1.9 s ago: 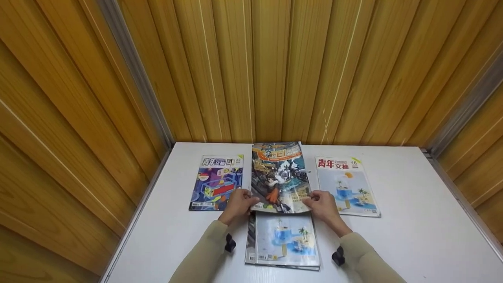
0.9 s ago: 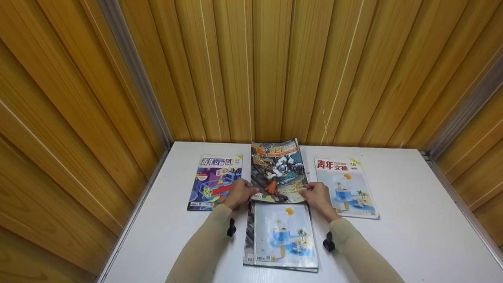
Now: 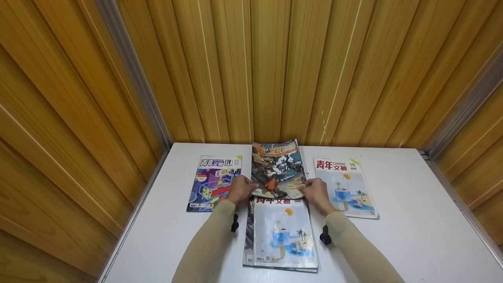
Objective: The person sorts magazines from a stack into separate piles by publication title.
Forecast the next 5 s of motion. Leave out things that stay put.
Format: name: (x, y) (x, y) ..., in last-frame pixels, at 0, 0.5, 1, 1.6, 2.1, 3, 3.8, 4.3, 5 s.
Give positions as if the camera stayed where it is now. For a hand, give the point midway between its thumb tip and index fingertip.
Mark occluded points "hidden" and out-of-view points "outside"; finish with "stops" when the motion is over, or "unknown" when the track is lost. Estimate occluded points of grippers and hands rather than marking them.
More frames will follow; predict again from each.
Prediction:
left hand: (259, 190) (259, 188) (259, 187) (260, 186) (257, 188) (253, 189) (252, 214) (257, 235) (261, 247)
right hand: (306, 192) (308, 190) (308, 189) (308, 188) (307, 189) (310, 196) (313, 221) (315, 235) (314, 245)

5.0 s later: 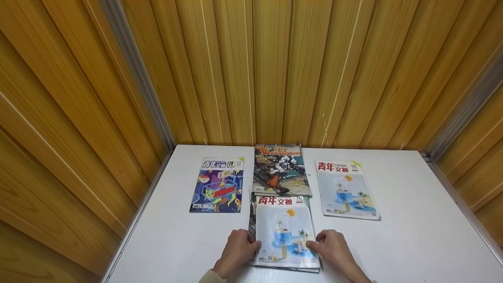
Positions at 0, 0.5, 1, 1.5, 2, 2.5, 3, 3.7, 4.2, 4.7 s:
white magazine with blue popsicle cover: (286, 230) (286, 230) (286, 231) (287, 230) (288, 231) (289, 233) (291, 235) (298, 231) (305, 221) (312, 214)
left hand: (263, 248) (263, 250) (264, 248) (265, 247) (265, 252) (269, 255) (272, 257) (277, 254) (283, 243) (290, 234)
right hand: (315, 246) (314, 247) (314, 248) (315, 249) (317, 249) (320, 251) (321, 253) (327, 251) (335, 242) (342, 235)

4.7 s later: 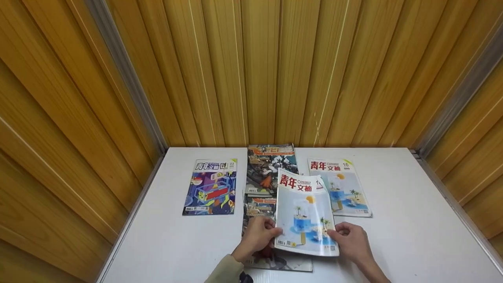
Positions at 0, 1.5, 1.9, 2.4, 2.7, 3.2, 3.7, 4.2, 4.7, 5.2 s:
white magazine with blue popsicle cover: (305, 213) (322, 193) (327, 189) (331, 187) (333, 187) (335, 187) stops
left hand: (283, 234) (302, 211) (306, 208) (313, 207) (316, 203) (318, 202) stops
right hand: (335, 234) (349, 212) (354, 207) (357, 204) (359, 203) (363, 203) (365, 204) stops

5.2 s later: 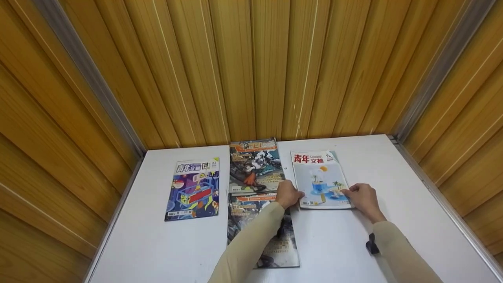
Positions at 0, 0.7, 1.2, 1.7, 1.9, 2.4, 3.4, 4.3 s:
left hand: (305, 196) (303, 198) (301, 199) (297, 202) (293, 204) (279, 213) (240, 240) (236, 250)
right hand: (351, 194) (353, 194) (348, 194) (333, 203) (327, 208) (314, 219) (303, 237) (297, 245)

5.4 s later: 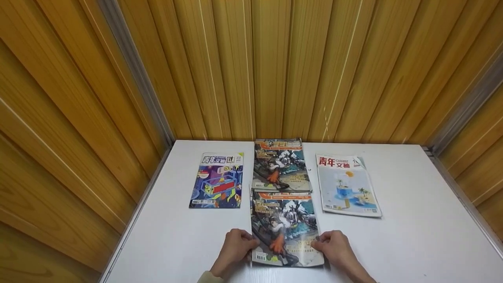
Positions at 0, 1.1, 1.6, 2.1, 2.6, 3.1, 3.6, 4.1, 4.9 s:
comic magazine with orange title: (285, 227) (289, 232) (289, 234) (289, 228) (288, 215) (286, 201) (285, 189) (282, 178) (281, 168)
left hand: (261, 245) (263, 255) (263, 255) (263, 252) (262, 239) (261, 225) (261, 211) (261, 196) (260, 184)
right hand: (319, 248) (323, 253) (325, 254) (325, 251) (322, 239) (320, 227) (317, 212) (312, 197) (310, 185)

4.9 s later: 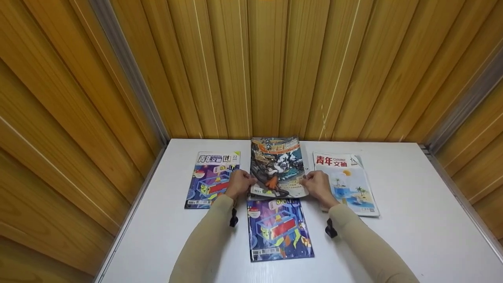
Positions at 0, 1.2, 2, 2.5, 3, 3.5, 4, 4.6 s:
left hand: (257, 184) (257, 179) (256, 180) (256, 179) (254, 201) (253, 230) (257, 245) (258, 249)
right hand: (307, 185) (307, 180) (306, 180) (306, 188) (308, 209) (309, 231) (308, 241) (308, 242)

